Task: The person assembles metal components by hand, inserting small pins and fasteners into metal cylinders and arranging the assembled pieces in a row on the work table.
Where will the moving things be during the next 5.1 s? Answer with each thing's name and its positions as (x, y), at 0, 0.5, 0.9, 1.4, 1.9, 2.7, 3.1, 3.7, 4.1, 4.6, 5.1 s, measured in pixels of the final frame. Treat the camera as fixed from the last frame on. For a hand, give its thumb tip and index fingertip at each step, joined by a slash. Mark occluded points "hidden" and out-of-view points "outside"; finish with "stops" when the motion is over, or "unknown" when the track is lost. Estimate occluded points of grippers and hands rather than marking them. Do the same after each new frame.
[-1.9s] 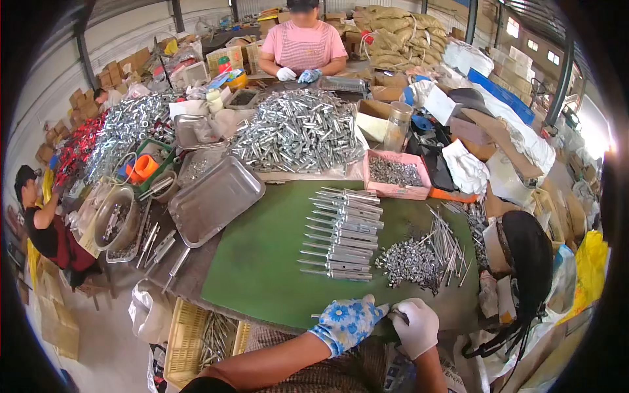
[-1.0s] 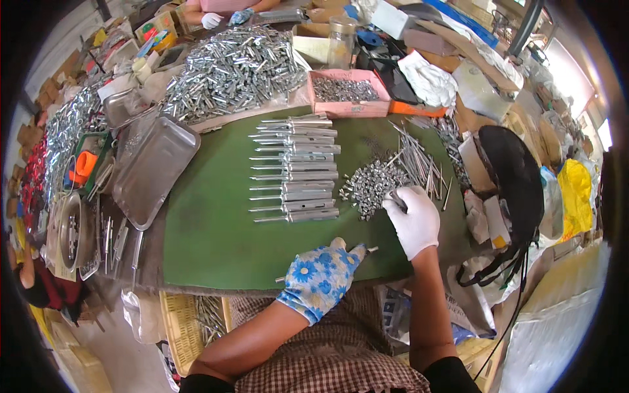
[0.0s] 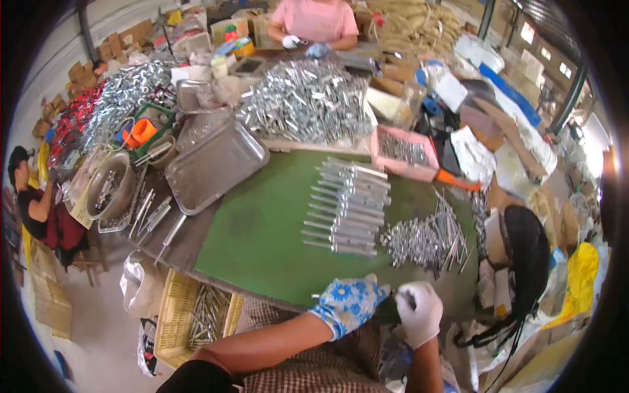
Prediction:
metal cylinder with thin rod: (350, 251) (350, 251) (350, 251) (350, 251) (350, 251) (347, 247) (342, 258) (360, 288) (361, 291) (358, 291) (361, 299)
small metal hand tool: (410, 300) (401, 295) (398, 297) (415, 277) (412, 287) (408, 292) (410, 291) (401, 290) (420, 271) (405, 281) (385, 301)
left hand: (370, 297)/(377, 292) (366, 298)/(378, 285) (367, 298)/(381, 285) (362, 296)/(374, 286) (367, 296)/(371, 289) (343, 269)/(350, 251) (339, 265)/(344, 254) (353, 295)/(369, 279) (359, 297)/(373, 283) (360, 299)/(368, 285) (365, 300)/(373, 287)
right hand: (399, 298)/(403, 292) (395, 293)/(399, 289) (391, 298)/(397, 296) (426, 264)/(405, 276) (427, 271)/(402, 291) (421, 275)/(405, 265) (409, 283)/(395, 274) (390, 285)/(383, 293) (411, 266)/(412, 265) (397, 277)/(400, 274) (388, 302)/(391, 299)

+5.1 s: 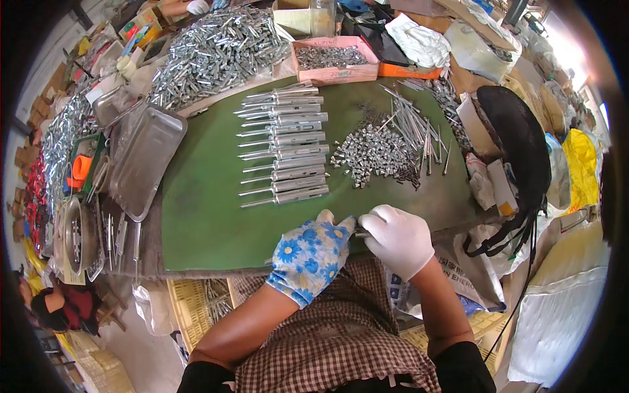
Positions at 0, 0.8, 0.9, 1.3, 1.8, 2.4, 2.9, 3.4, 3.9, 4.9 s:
metal cylinder with thin rod: (336, 241) (337, 235) (337, 234) (336, 237) (335, 234) (329, 245) (221, 297) hidden hidden hidden
metal cylinder with thin rod: (299, 195) (299, 195) (299, 195) (299, 195) (299, 195) (299, 195) (299, 195) (301, 198) (329, 219) (333, 234)
small metal hand tool: (366, 234) (398, 188) (396, 188) (374, 227) (392, 213) (385, 219) (384, 207) (389, 219) (378, 207) (398, 167)
left hand: (342, 240)/(348, 222) (344, 238)/(348, 221) (342, 239)/(346, 222) (342, 239)/(347, 222) (337, 240)/(348, 221) (343, 239)/(342, 233) (230, 296)/(217, 278) (307, 204)/(304, 188) (330, 232)/(334, 211) (336, 237)/(342, 221)
right hand: (371, 234)/(372, 231) (392, 191)/(398, 187) (389, 191)/(392, 186) (372, 229)/(368, 222) (370, 223)/(369, 197) (404, 194)/(376, 224) (394, 188)/(372, 188) (388, 203)/(367, 203) (369, 206)/(353, 207) (391, 168)/(391, 163)

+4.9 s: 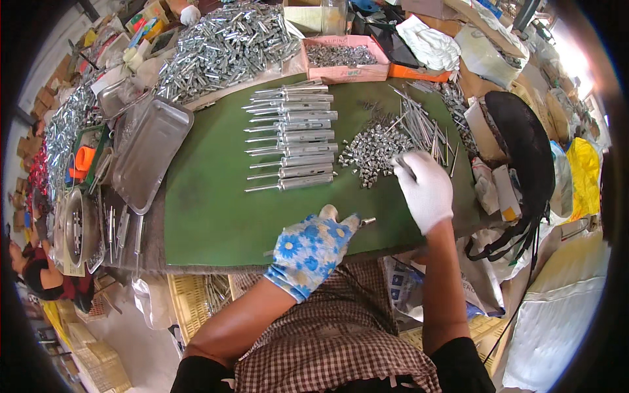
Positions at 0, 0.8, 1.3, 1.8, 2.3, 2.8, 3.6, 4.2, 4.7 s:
metal cylinder with thin rod: (339, 233) (338, 230) (342, 228) (340, 230) (343, 237) (341, 237) (338, 240) (233, 293) hidden
small metal hand tool: (406, 168) (385, 212) (342, 168) (406, 185) (392, 225) (388, 226) (399, 216) (416, 211) (407, 218)
left hand: (342, 236)/(349, 220) (345, 235)/(349, 221) (343, 235)/(350, 220) (347, 236)/(350, 220) (355, 242)/(359, 226) (348, 244)/(362, 224) (350, 243)/(354, 232) (257, 288)/(254, 270) (311, 202)/(309, 186)
right hand: (399, 169)/(399, 164) (370, 213)/(371, 206) (343, 174)/(346, 171) (397, 190)/(396, 182) (385, 227)/(386, 220) (379, 233)/(389, 225) (409, 198)/(389, 230) (423, 194)/(406, 190) (411, 201)/(392, 194)

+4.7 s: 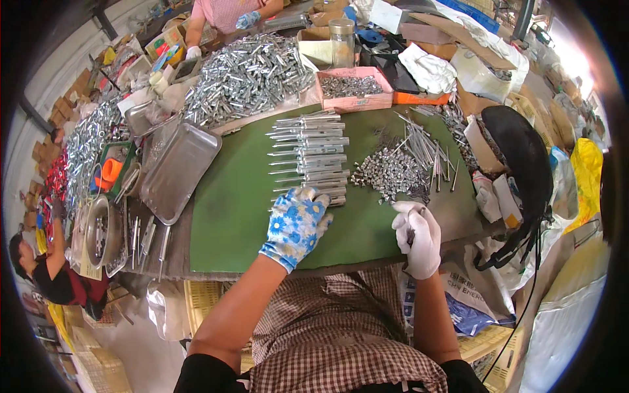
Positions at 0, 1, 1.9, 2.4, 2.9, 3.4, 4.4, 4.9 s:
metal cylinder with thin rod: (321, 200) (353, 237) (355, 244) (353, 243) (357, 243) (354, 244) (356, 242) (351, 245)
small metal hand tool: (412, 228) (401, 226) (395, 147) (396, 233) (403, 205) (403, 229) (423, 204) (409, 218)
left hand: (326, 217)/(324, 202) (352, 245)/(366, 223) (361, 249)/(366, 239) (360, 250)/(367, 235) (364, 249)/(366, 236) (362, 250)/(366, 237) (354, 248)/(368, 234) (353, 251)/(365, 236)
right hand: (415, 211)/(398, 207) (385, 229)/(386, 235) (393, 152)/(396, 149) (387, 236)/(390, 229) (397, 208)/(398, 203) (397, 230)/(397, 226) (424, 193)/(408, 208) (399, 210)/(396, 230)

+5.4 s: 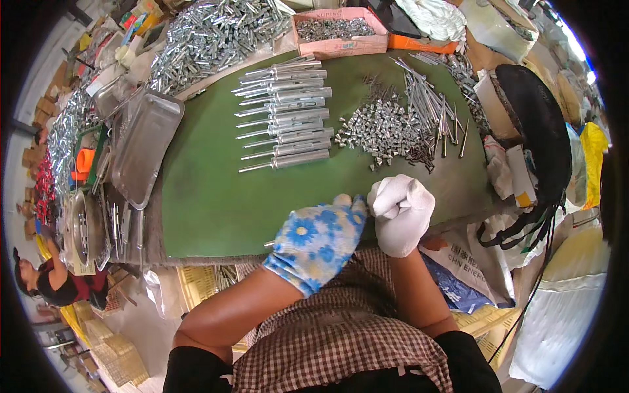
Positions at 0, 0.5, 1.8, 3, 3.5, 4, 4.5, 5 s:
metal cylinder with thin rod: (336, 225) (213, 290) hidden hidden hidden hidden hidden hidden
metal cylinder with thin rod: (298, 159) (298, 159) (331, 213) (342, 216) (341, 217) (339, 220) (340, 217) (342, 214)
small metal hand tool: (405, 198) (420, 179) (387, 197) (375, 116) (387, 205) (382, 210) (402, 192) (400, 193)
left hand: (347, 226)/(350, 213) (228, 284)/(213, 264) (332, 221)/(343, 193) (347, 222)/(353, 204) stops
right hand: (420, 175)/(388, 211) (417, 180)/(402, 174) (370, 203)/(369, 206) (376, 121)/(377, 120) (376, 209)/(380, 200) (377, 212)/(376, 205) (392, 190)/(388, 179) (391, 191)/(390, 187)

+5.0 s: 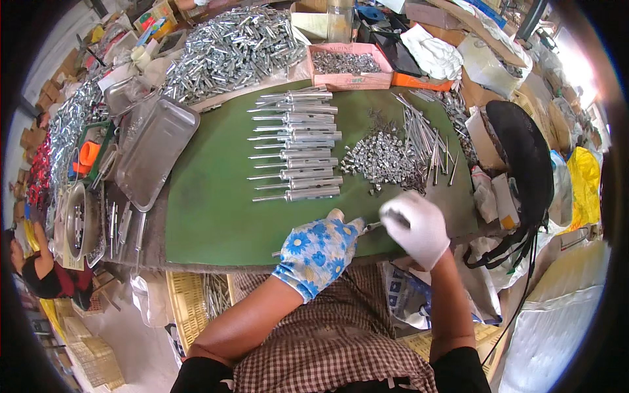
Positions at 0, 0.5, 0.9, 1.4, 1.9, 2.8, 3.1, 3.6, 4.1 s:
metal cylinder with thin rod: (344, 235) (337, 240) (337, 235) (339, 240) (321, 245) hidden hidden hidden hidden
metal cylinder with thin rod: (311, 193) (311, 193) (311, 193) (311, 193) (311, 193) (306, 215) (342, 228) stops
small metal hand tool: (397, 218) (385, 231) (396, 219) (408, 209) (417, 200) (399, 245) (391, 217) (389, 222) (392, 196)
left hand: (352, 241)/(355, 224) (351, 244)/(360, 226) (345, 239)/(357, 225) (347, 244)/(356, 228) (334, 250)/(325, 234) (317, 223)/(316, 207) (340, 241)/(350, 219) (339, 239)/(354, 216) (349, 237)/(355, 221)
right hand: (389, 216)/(389, 212) (376, 236)/(385, 233) (375, 223)/(383, 211) (417, 190)/(396, 218) (426, 189)/(406, 209) (399, 215)/(380, 208) (384, 215)/(365, 213) (375, 225)/(373, 228) (387, 202)/(392, 193)

